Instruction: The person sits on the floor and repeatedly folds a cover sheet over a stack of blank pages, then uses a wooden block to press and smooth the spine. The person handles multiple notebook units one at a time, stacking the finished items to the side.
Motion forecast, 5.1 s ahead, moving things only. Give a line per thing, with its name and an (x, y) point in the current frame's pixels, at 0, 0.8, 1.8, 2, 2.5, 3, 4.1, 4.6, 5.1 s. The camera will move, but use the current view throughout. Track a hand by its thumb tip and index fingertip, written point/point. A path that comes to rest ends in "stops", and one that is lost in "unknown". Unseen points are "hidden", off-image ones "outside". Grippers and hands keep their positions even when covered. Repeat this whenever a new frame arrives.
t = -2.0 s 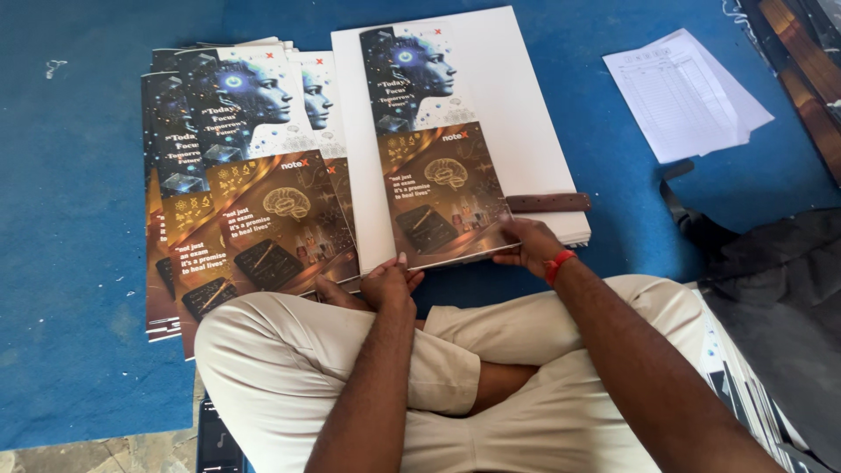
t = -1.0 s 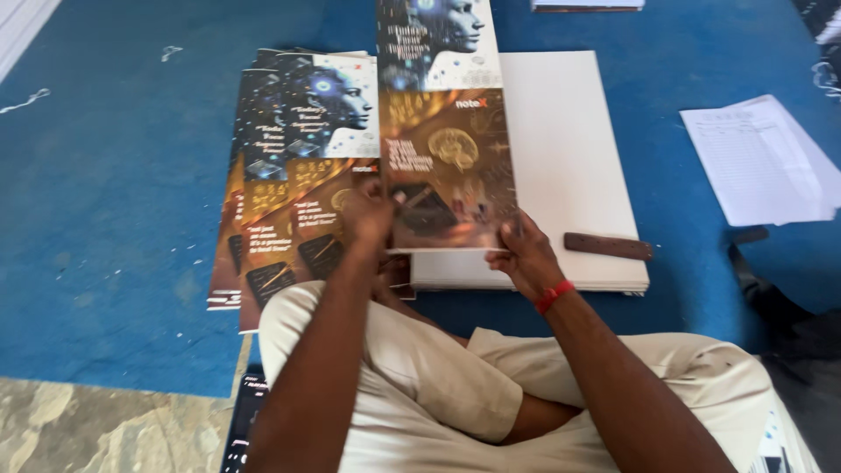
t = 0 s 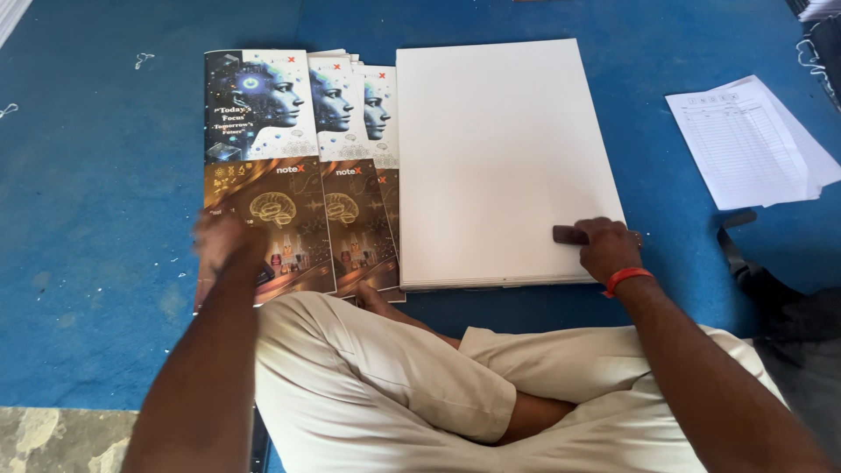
printed noteX cover sheet: (505, 158) (505, 158) (505, 158) (507, 150) (516, 142) (512, 156) (498, 128) (479, 112) (478, 127)
brown wooden block: (594, 236) (598, 239) (673, 226) stops
left hand: (260, 224)/(221, 209) (445, 294)/(447, 228) (444, 290)/(446, 224) (444, 290)/(445, 224) (450, 290)/(449, 223) (459, 288)/(465, 226) (487, 182)/(490, 144) (487, 191)/(489, 156) (477, 197)/(477, 167)
right hand: (590, 248)/(577, 227) (585, 247)/(603, 231) (613, 239)/(628, 221) (612, 231)/(639, 214) (648, 212)/(665, 205) (642, 178)/(644, 161) (463, 241)/(464, 236) (452, 244)/(452, 231) (477, 140)/(495, 91)

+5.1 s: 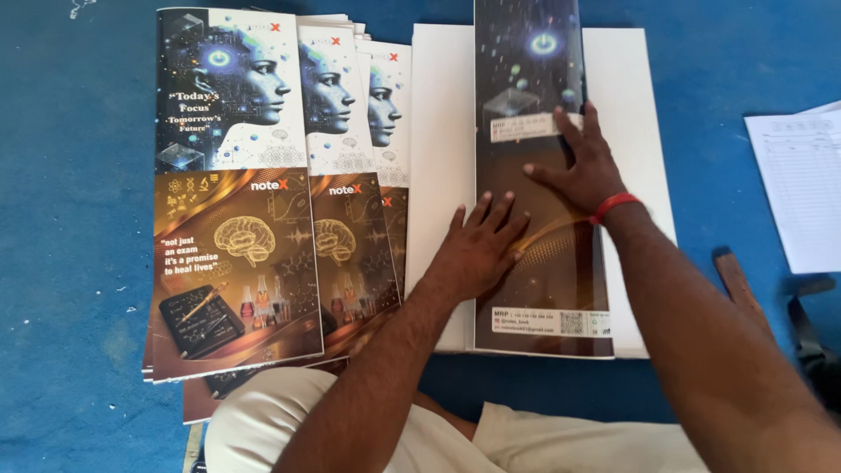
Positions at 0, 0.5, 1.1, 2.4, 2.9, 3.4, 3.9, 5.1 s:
printed noteX cover sheet: (536, 168) (533, 177) (530, 179) (525, 177) (523, 173) stops
brown wooden block: (744, 296) (744, 296) (744, 296) (744, 296) (748, 296) (752, 295) (649, 185) (578, 172)
left hand: (520, 254)/(525, 214) (474, 212)/(460, 199) (470, 215)/(457, 203) (510, 186)/(501, 162) (503, 194)/(497, 165) (501, 194)/(493, 165) (507, 195)/(506, 164) (505, 199)/(500, 168)
right hand: (527, 175)/(557, 110) (514, 192)/(541, 131) (511, 194)/(538, 134) (514, 190)/(533, 134) (671, 238)/(677, 207) (731, 295)/(762, 285) (646, 188)/(636, 173) (565, 186)/(557, 172)

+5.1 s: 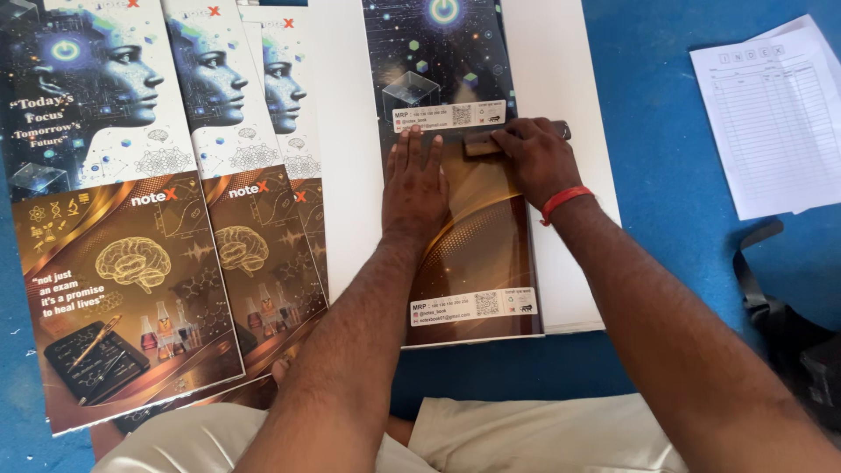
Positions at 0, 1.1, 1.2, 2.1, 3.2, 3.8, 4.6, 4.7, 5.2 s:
printed noteX cover sheet: (453, 145) (454, 143) (454, 144) (453, 142) (452, 147) (433, 184) (429, 188) stops
brown wooden block: (516, 138) (533, 189) (534, 196) (540, 231) (549, 316) (541, 235) (512, 201) (511, 201) (504, 180)
left hand: (442, 171)/(435, 135) (441, 169)/(435, 134) (441, 168)/(435, 135) (437, 167)/(433, 134) (437, 168)/(432, 136) (415, 216)/(415, 179) (413, 222)/(412, 185) stops
right hand: (506, 152)/(497, 136) (530, 201)/(510, 181) (535, 209)/(512, 187) (546, 242)/(518, 221) (564, 341)/(527, 312) (543, 270)/(532, 249) (516, 208)/(508, 183) (492, 230)/(503, 192) (477, 224)/(493, 174)

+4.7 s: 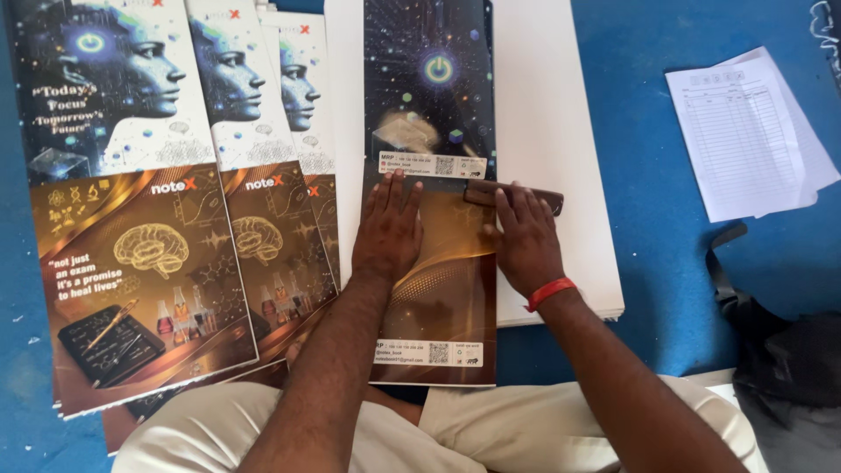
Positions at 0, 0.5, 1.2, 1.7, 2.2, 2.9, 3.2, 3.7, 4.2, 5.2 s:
brown wooden block: (514, 198) (509, 178) (511, 138) (511, 116) (511, 95) (508, 63) (509, 49) (546, 61) (609, 170) (641, 201)
left hand: (417, 218)/(415, 182) (418, 221)/(415, 185) (421, 221)/(419, 184) (418, 222)/(419, 184) (421, 219)/(418, 182) (418, 220)/(415, 182) (416, 220)/(414, 182) (416, 217)/(414, 179) (419, 209)/(417, 172) (605, 374)/(593, 358)
right hand: (490, 228)/(501, 193) (476, 223)/(490, 176) (495, 175)/(493, 138) (502, 148)/(494, 113) (504, 127)/(493, 91) (500, 93)/(489, 57) (496, 75)/(493, 39) (540, 75)/(541, 46) (608, 179)/(614, 138) (541, 343)/(549, 334)

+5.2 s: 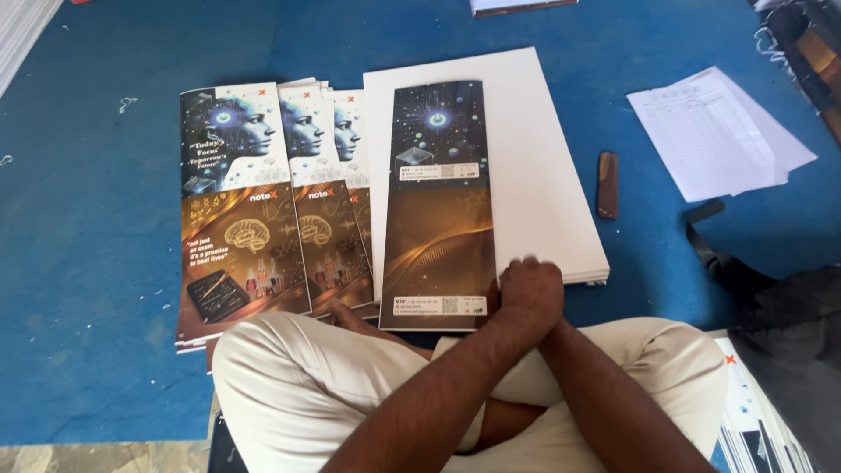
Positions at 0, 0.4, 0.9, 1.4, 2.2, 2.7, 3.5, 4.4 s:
printed noteX cover sheet: (439, 193) (439, 193) (439, 193) (439, 193) (439, 193) (439, 193) (439, 193) (405, 147)
left hand: (549, 289)/(542, 280) (559, 287)/(553, 275) (546, 286)/(541, 270) (545, 292)/(536, 276) (538, 287)/(541, 294) (570, 336)/(576, 348) (528, 317)/(526, 322) (380, 172)/(376, 148)
right hand: (502, 277)/(512, 273) (502, 279)/(511, 280) (506, 273)/(513, 280) (506, 268)/(510, 281) (505, 231)/(519, 227) (243, 261)/(242, 249) (458, 228)/(467, 225) (491, 261)/(488, 247)

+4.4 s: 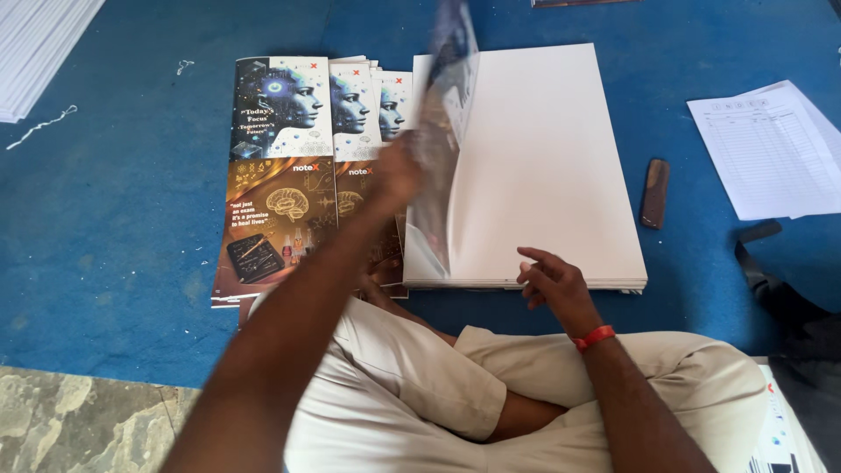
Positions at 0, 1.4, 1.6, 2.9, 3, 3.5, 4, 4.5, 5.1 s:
printed noteX cover sheet: (442, 145) (329, 152) stops
printed noteX cover sheet: (523, 163) (523, 163) (523, 163) (518, 130) (522, 129) (511, 129) (481, 103) (478, 110) (479, 125)
left hand: (416, 166)/(415, 142) (432, 208)/(416, 173) (457, 248)/(447, 206) (459, 217)/(446, 191) (458, 217)/(447, 192) (470, 218)/(465, 189) (465, 129)/(455, 107) (490, 145)/(481, 117) (447, 153)/(440, 153)
right hand: (523, 266)/(520, 252) (519, 271)/(518, 259) (521, 271)/(521, 260) (658, 184)/(680, 176) (677, 182)/(699, 174) (593, 146)/(596, 133) (464, 186)/(466, 182) (466, 189)/(473, 172) (483, 150)/(500, 106)

